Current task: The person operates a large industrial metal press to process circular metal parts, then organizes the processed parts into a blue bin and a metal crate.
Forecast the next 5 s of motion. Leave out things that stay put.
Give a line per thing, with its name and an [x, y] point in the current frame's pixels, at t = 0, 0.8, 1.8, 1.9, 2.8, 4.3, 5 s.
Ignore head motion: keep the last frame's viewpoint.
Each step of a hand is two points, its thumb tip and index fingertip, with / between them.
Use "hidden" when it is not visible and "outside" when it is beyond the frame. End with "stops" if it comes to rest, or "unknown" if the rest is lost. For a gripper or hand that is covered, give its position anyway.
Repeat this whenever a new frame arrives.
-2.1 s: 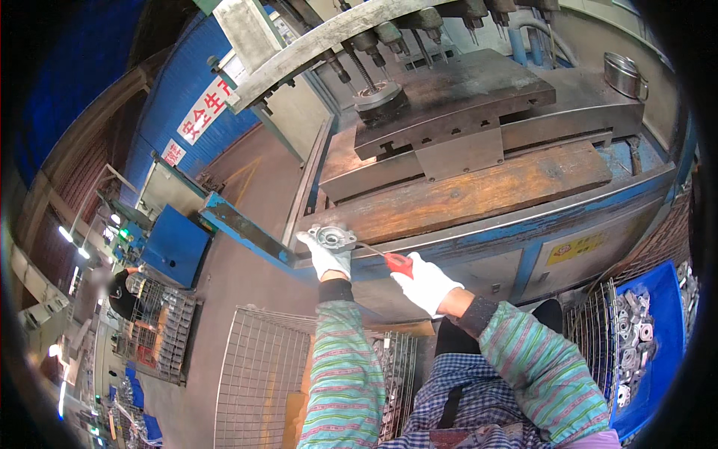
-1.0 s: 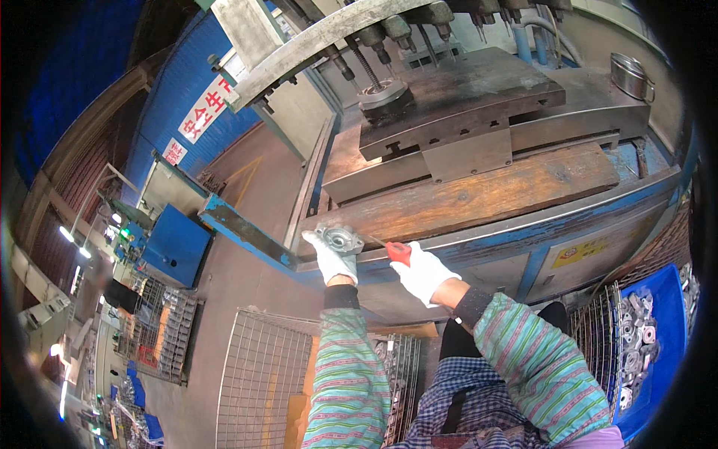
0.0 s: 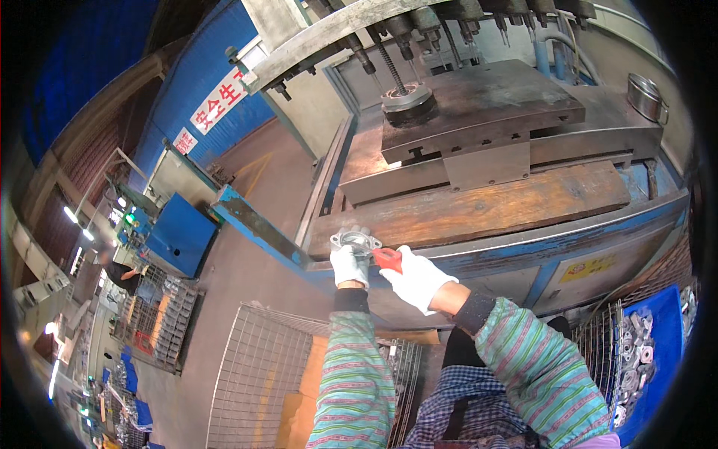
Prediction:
red air blow gun: [387, 259] [386, 256] [382, 261] [381, 261] [391, 261] [421, 254] [420, 251]
right hand: [385, 271]/[400, 261] [384, 268]/[400, 260] [382, 274]/[397, 261] [382, 276]/[396, 265] [389, 274]/[405, 263] [418, 265]/[436, 256] [418, 262]/[433, 253]

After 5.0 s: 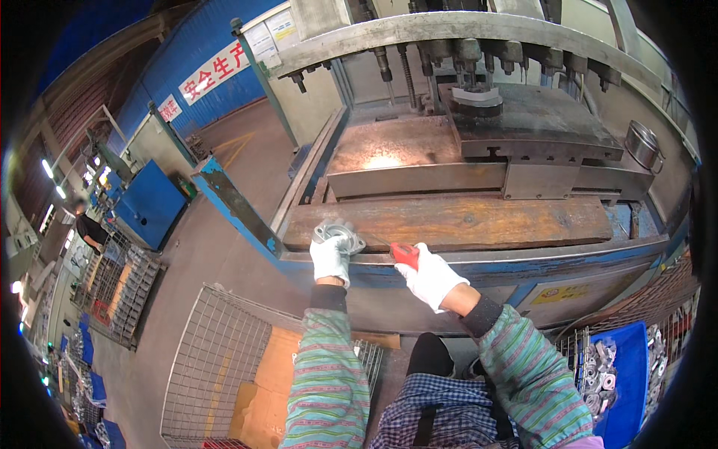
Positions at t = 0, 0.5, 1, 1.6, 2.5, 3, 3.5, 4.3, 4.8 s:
cast metal flange part: [339, 237] [338, 236] [334, 237] [323, 240] hidden hidden [333, 236] [326, 249] [330, 247]
red air blow gun: [404, 255] [401, 256] [405, 263] [643, 213] [625, 244] stops
dark long-handled brush: hidden hidden hidden [663, 149] [659, 139] [656, 139] [662, 135] [596, 75] [565, 82]
left hand: [343, 239]/[329, 218] [342, 239]/[329, 218] [339, 241]/[331, 221] [326, 241]/[315, 218] [329, 241]/[324, 230] [328, 246]/[317, 227] [325, 252]/[314, 241] [325, 250]/[313, 227] [331, 248]/[319, 226]
right hand: [401, 266]/[416, 259] [398, 269]/[415, 262] [401, 277]/[414, 264] [630, 212]/[638, 205] [657, 152]/[660, 148] [657, 143]/[658, 146] [665, 137]/[666, 140] [607, 88]/[602, 87] [573, 93]/[571, 96]

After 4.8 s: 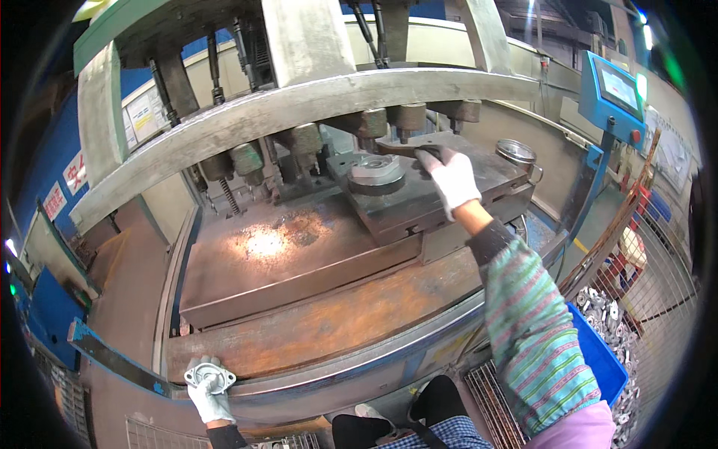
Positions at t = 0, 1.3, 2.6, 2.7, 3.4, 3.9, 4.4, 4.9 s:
dark long-handled brush: [404, 149] [236, 241] [447, 161] [446, 151] [532, 155] [536, 156] [542, 157] [542, 157]
left hand: [210, 380]/[193, 358] [216, 375]/[198, 352] [213, 377]/[196, 355] [212, 377]/[194, 355] [217, 363]/[204, 346] [202, 380]/[185, 361] [198, 381]/[183, 360] [208, 375]/[192, 352]
right hand: [419, 153]/[418, 155] [254, 245]/[261, 232] [470, 162]/[462, 165] [465, 152]/[462, 158] [551, 158]/[541, 160] [547, 161]/[536, 163] [530, 239]/[547, 235] [503, 273]/[521, 261]

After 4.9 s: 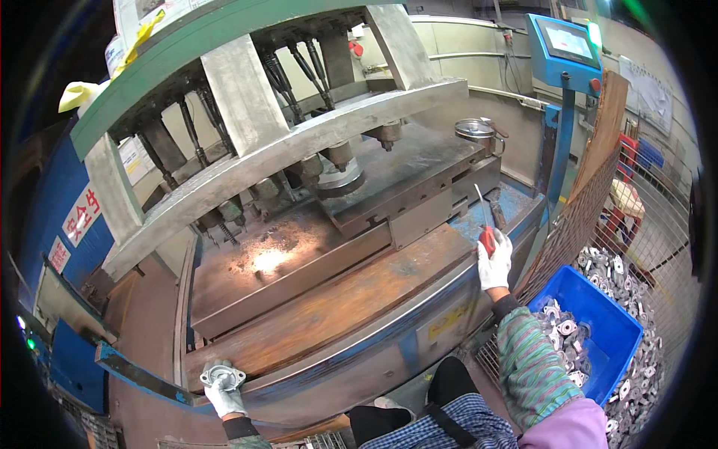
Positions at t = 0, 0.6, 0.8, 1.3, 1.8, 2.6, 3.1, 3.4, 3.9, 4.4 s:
red air blow gun: [487, 238] [388, 187] [366, 192] [364, 207] [279, 392] [277, 392] [277, 393] [275, 390] [269, 384] [267, 385]
right hand: [479, 246]/[495, 231] [382, 196]/[395, 193] [362, 202]/[376, 200] [363, 216]/[376, 209] [295, 398]/[305, 387] [293, 398]/[302, 389] [292, 399]/[303, 389] [290, 395]/[301, 385] [286, 389]/[297, 379] [286, 388]/[297, 377]

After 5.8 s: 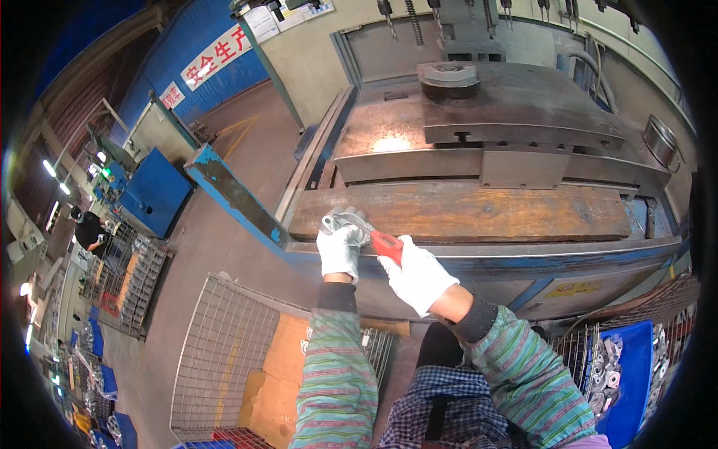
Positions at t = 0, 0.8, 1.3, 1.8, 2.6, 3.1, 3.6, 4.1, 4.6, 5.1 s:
cast metal flange part: [348, 227] [443, 306] [472, 324] [487, 331] [541, 323] [604, 370] hidden hidden hidden hidden
red air blow gun: [386, 246] [652, 241] [648, 249] stops
cast metal flange part: hidden hidden hidden hidden hidden hidden hidden [345, 373] [337, 366] [276, 308]
left hand: [351, 231]/[340, 208] [375, 270]/[456, 273] [410, 290]/[478, 296] [425, 305]/[488, 302] [448, 297]/[451, 290] [322, 333]/[335, 337] [316, 366]/[320, 370] [362, 373]/[350, 372] [346, 370]/[332, 371] [282, 327]/[271, 324]
right hand: [384, 259]/[398, 253] [646, 239]/[649, 236] [536, 326]/[518, 342] [520, 335]/[493, 359] [555, 341]/[543, 350] [597, 382]/[596, 384] [619, 388]/[613, 391] unknown

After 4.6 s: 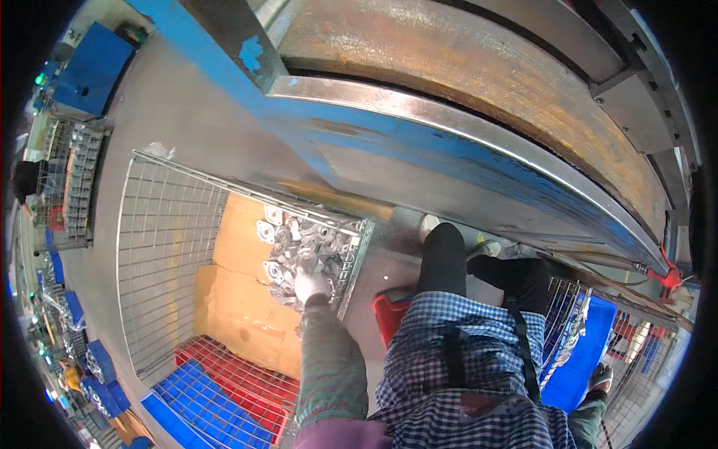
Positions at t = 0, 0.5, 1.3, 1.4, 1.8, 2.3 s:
cast metal flange part: [306, 262] [236, 221] [453, 49] [463, 53] [461, 54] hidden
left hand: [319, 268]/[301, 267] [252, 258]/[229, 249] [427, 65]/[415, 27] [435, 78]/[436, 37] [466, 98]/[459, 81] unknown
right hand: [604, 367]/[602, 366] [593, 284]/[588, 287] [662, 235]/[654, 222] [677, 190]/[669, 173] unknown

